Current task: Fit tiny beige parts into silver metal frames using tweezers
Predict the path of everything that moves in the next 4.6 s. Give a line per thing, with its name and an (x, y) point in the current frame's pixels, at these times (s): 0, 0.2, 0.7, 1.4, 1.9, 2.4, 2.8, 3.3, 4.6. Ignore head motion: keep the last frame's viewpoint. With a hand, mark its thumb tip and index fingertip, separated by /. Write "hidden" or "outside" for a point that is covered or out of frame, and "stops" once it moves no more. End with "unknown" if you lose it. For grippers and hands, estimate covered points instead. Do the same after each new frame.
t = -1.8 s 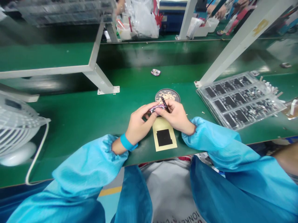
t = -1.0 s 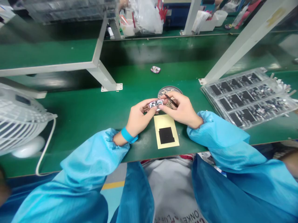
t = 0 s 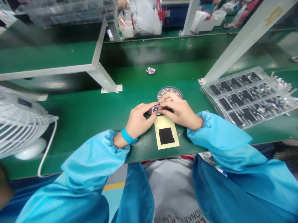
black tweezers: (168, 109) (168, 108) (176, 97) (181, 91) (166, 110) (165, 113) (176, 103) (175, 107) (177, 100)
silver-pink metal frame: (155, 110) (155, 109) (153, 104) (139, 90) (126, 78) stops
silver-pink metal frame: (150, 71) (150, 71) (150, 71) (148, 68) (155, 111) (154, 118) (154, 117) (154, 117) (153, 112)
left hand: (156, 112)/(160, 103) (156, 112)/(160, 103) (150, 106)/(150, 96) (153, 75)/(146, 68) (159, 113)/(154, 107) (157, 119)/(158, 114) (159, 118)/(158, 113) (158, 117)/(157, 112) (159, 113)/(155, 106)
right hand: (161, 111)/(159, 109) (161, 110)/(159, 108) (169, 99)/(168, 100) (176, 95)/(185, 99) (159, 118)/(162, 115) (158, 122)/(161, 117) (167, 109)/(170, 107) (164, 115)/(165, 111) (169, 108)/(171, 105)

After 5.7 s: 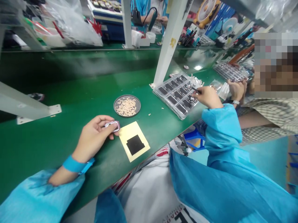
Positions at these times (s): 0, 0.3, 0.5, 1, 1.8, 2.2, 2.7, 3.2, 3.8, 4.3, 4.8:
black tweezers: (197, 91) (195, 95) (194, 87) (125, 102) (127, 112) (127, 112) (126, 112) (127, 111) (127, 111) (124, 112) (127, 115)
silver-pink metal frame: (113, 126) (114, 128) (113, 130) (105, 128) (99, 122) (101, 121) (102, 121) stops
small dark circuit board: hidden hidden hidden (117, 110) (114, 120) (113, 120) (113, 121) (116, 121) (115, 121) (116, 121) (112, 121)
left hand: (120, 123)/(116, 120) (122, 123)/(120, 120) (122, 124)/(121, 121) (117, 121)/(117, 119) (112, 124)/(112, 112) (115, 127)/(113, 111) (118, 124)/(114, 111) (115, 123)/(116, 112) (116, 123)/(116, 113) (118, 123)/(119, 116) (115, 123)/(117, 116)
right hand: (190, 96)/(193, 96) (192, 101)/(193, 98) (187, 95)/(190, 93) (118, 112)/(121, 109) (117, 122)/(121, 124) (116, 120)/(124, 124) (115, 118)/(127, 124) (115, 123)/(120, 113) (114, 124)/(120, 118) (108, 125)/(121, 120) (119, 120)/(117, 118)

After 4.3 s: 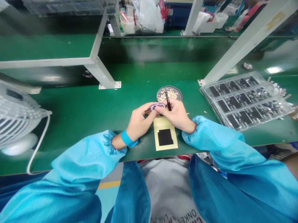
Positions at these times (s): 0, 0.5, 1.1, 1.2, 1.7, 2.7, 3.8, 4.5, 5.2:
black tweezers: (168, 102) (170, 106) (175, 97) (179, 94) (180, 100) hidden (191, 94) (196, 95) (195, 98)
silver-pink metal frame: (157, 108) (155, 106) (154, 106) (150, 101) (128, 79) stops
round dish of tiny beige parts: (169, 97) (169, 97) (169, 97) (169, 97) (170, 97) (167, 105) stops
small dark circuit board: (157, 108) (155, 107) (154, 106) (150, 101) hidden hidden hidden hidden hidden
left hand: (159, 110)/(161, 104) (155, 110)/(159, 103) (152, 109)/(155, 102) (148, 103)/(150, 96) (146, 94)/(142, 80) (160, 124)/(157, 92) (160, 117)/(159, 95) (160, 117)/(158, 94) unknown
right hand: (152, 109)/(162, 109) (161, 108)/(160, 106) (167, 101)/(167, 100) (173, 95)/(173, 96) (169, 109)/(170, 87) (171, 121)/(166, 92) (185, 89)/(180, 100) (189, 88)/(190, 99) (187, 99)/(190, 102)

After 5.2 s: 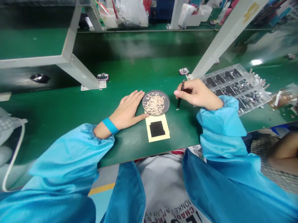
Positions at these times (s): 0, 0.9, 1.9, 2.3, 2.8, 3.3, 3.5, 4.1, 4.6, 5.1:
black tweezers: (181, 94) (181, 100) (172, 94) (181, 88) (178, 83) (182, 88) (166, 108) (161, 109) (166, 108) (165, 112)
silver-pink metal frame: (184, 71) (184, 71) (184, 71) (184, 71) (175, 71) (153, 67) (142, 77) (135, 123) (137, 124) (137, 125)
right hand: (172, 95)/(177, 98) (174, 109)/(179, 109) (166, 95)/(165, 99) (172, 85)/(171, 94) (169, 92)/(176, 97) (168, 99)/(168, 98) (158, 118)/(157, 115) (153, 120)/(153, 116) (154, 118)/(154, 116) (152, 122)/(151, 120)

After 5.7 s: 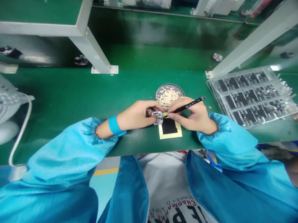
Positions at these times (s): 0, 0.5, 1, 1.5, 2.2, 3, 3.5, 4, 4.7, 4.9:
black tweezers: (185, 107) (184, 109) (187, 106) (191, 105) (188, 107) (190, 101) (286, 86) (274, 87) (182, 95) (188, 85)
silver-pink metal frame: (157, 118) (158, 117) (156, 111) (156, 109) (157, 108) (153, 98) (163, 107) (163, 110) (160, 100) (160, 98)
left hand: (158, 119)/(164, 113) (159, 117)/(164, 112) (156, 112)/(162, 105) (155, 109)/(161, 103) (154, 108)/(162, 102) (150, 99)/(152, 90) (164, 104)/(158, 100) (162, 101)/(160, 101) (159, 107)/(161, 92) (156, 108)/(161, 91)
right hand: (169, 117)/(169, 113) (169, 118)/(168, 114) (172, 113)/(171, 112) (173, 113)/(173, 109) (171, 114)/(170, 112) (182, 107)/(178, 111) (272, 91)/(275, 90) (264, 95)/(269, 91) (169, 96)/(169, 89) (172, 96)/(171, 92)

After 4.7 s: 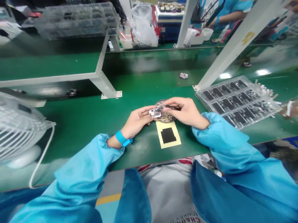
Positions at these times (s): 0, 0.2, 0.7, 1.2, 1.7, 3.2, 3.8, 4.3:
black tweezers: (172, 107) (176, 99) (170, 107) (170, 108) (169, 107) (170, 108) (166, 114) (174, 104)
small dark circuit board: (160, 108) (161, 108) (158, 113) (157, 114) (157, 114) (155, 113) stops
right hand: (163, 109)/(162, 104) (165, 109)/(165, 106) (160, 115)/(162, 117) (160, 114)/(163, 118) (158, 118)/(163, 110) (159, 114)/(159, 108) (160, 116)/(157, 115) (165, 108)/(165, 105)

